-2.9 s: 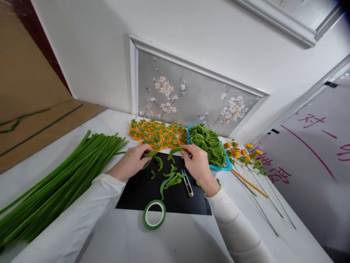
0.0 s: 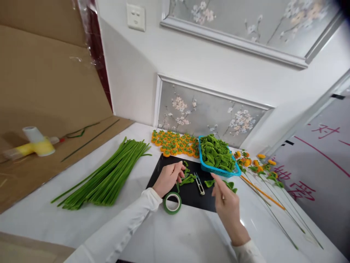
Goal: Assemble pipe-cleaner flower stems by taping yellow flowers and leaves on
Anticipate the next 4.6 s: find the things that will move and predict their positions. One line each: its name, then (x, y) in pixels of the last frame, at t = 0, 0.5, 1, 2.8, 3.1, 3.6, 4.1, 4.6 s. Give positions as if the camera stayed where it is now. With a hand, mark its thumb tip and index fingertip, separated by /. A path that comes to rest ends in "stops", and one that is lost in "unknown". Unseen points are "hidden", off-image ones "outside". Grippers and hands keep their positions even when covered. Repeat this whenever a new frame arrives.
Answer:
thin green stem wire: (91, 140) (91, 140) (91, 140) (81, 144) (115, 142) (178, 138) (170, 143) (177, 186)
left hand: (182, 163)/(186, 169) (173, 163)/(177, 159) (177, 167)/(182, 165) (87, 136)/(85, 132) unknown
right hand: (218, 185)/(213, 174) (206, 169)/(204, 162) (211, 165)/(210, 162) (201, 183)/(190, 177) (201, 183)/(189, 178) (200, 174)/(194, 166) (193, 180)/(187, 173) (198, 221)/(189, 220)

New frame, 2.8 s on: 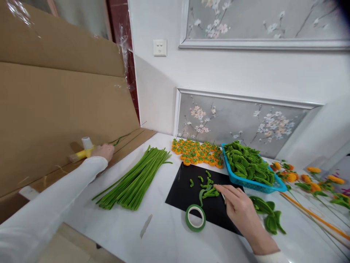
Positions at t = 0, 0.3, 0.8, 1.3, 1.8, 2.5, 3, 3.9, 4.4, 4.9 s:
green floral tape roll: (195, 218) (195, 218) (195, 218) (195, 218) (195, 218) (195, 218) (195, 218) (229, 223) (225, 212) (232, 223)
thin green stem wire: (118, 148) (142, 146) (199, 140) (191, 146) (201, 193) (205, 204) (192, 214) (190, 214) (189, 212) (184, 218)
right hand: (228, 193)/(214, 186) (228, 194)/(213, 186) (226, 182)/(219, 173) (218, 189)/(211, 180) (228, 238)/(216, 236) (228, 204)/(216, 202) (215, 191)/(216, 200) (211, 199)/(215, 205) (223, 188)/(223, 190) (223, 191)/(224, 194)

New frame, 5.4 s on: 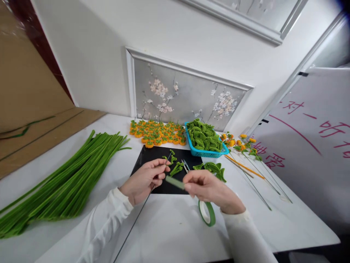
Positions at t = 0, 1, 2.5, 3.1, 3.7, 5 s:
green floral tape roll: (207, 212) (193, 199) (192, 198) stops
thin green stem wire: (141, 210) (146, 214) (152, 213) (155, 207) (156, 205) (155, 204)
left hand: (168, 166)/(170, 164) (169, 166)/(170, 169) (180, 170)/(174, 178) (175, 166)/(170, 178) stops
right hand: (185, 187)/(187, 191) (177, 163)/(178, 167) (176, 165)/(178, 172) (174, 166)/(176, 173) (175, 166)/(176, 172) (174, 168)/(172, 167)

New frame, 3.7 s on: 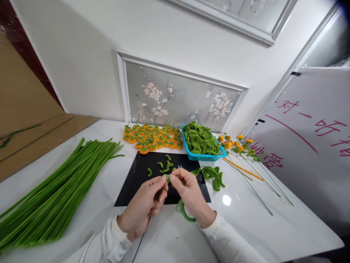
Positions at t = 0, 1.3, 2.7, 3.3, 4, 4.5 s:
left hand: (168, 175)/(166, 190) (170, 175)/(165, 192) (178, 184)/(173, 195) (177, 184)/(173, 200) (174, 181)/(175, 195) (172, 176)/(176, 168)
right hand: (170, 175)/(172, 182) (169, 177)/(167, 177) (179, 171)/(179, 177) (178, 178)/(175, 182) (181, 171)/(175, 171) (183, 170)/(184, 167)

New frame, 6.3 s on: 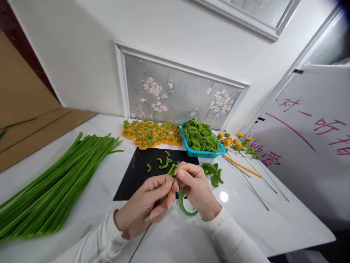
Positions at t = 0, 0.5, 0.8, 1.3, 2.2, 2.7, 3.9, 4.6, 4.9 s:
thin green stem wire: (153, 218) (161, 213) (163, 213) (166, 210) (168, 210) (170, 209) (170, 208) stops
left hand: (177, 178)/(177, 191) (180, 182)/(181, 195) (180, 182)/(179, 196) (181, 185)/(179, 190) (181, 183)/(179, 196) (185, 191)/(182, 194) (181, 182)/(180, 199) (182, 186)/(178, 201) (179, 184)/(178, 199)
right hand: (178, 172)/(177, 175) (183, 165)/(185, 169) (187, 164)/(179, 168) (187, 162)/(183, 167) (186, 159)/(184, 161) (191, 159)/(193, 164) (186, 158)/(183, 159) stops

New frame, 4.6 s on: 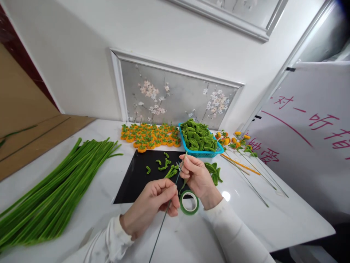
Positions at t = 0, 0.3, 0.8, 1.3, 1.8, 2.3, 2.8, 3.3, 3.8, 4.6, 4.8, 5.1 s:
green floral tape roll: (189, 202) (189, 202) (189, 202) (189, 203) (189, 204) (188, 205) (187, 206) (185, 209) (188, 206) (192, 201) stops
thin green stem wire: (167, 208) (166, 208) (170, 208) (167, 209) (169, 209) (163, 209) (158, 207) (154, 215) (148, 217) (145, 215) (147, 215) (146, 212)
left hand: (180, 186)/(177, 201) (177, 184)/(177, 199) (177, 183)/(178, 197) (178, 185)/(176, 199) (178, 183)/(178, 197) (173, 179)/(171, 189) (172, 170)/(167, 179) (160, 164)/(156, 172) (156, 164)/(154, 170) (153, 158)/(150, 162) (154, 157)/(151, 160) (152, 156)/(151, 159)
right hand: (184, 159)/(181, 158) (184, 159)/(181, 159) (183, 161)/(182, 163) (180, 163)/(178, 165) (179, 164)/(179, 166) (170, 169)/(166, 168) (166, 170)/(163, 162) (167, 192)/(163, 171) (180, 184)/(174, 172) (177, 155)/(171, 156) (179, 157)/(174, 157) (174, 161)/(170, 161)

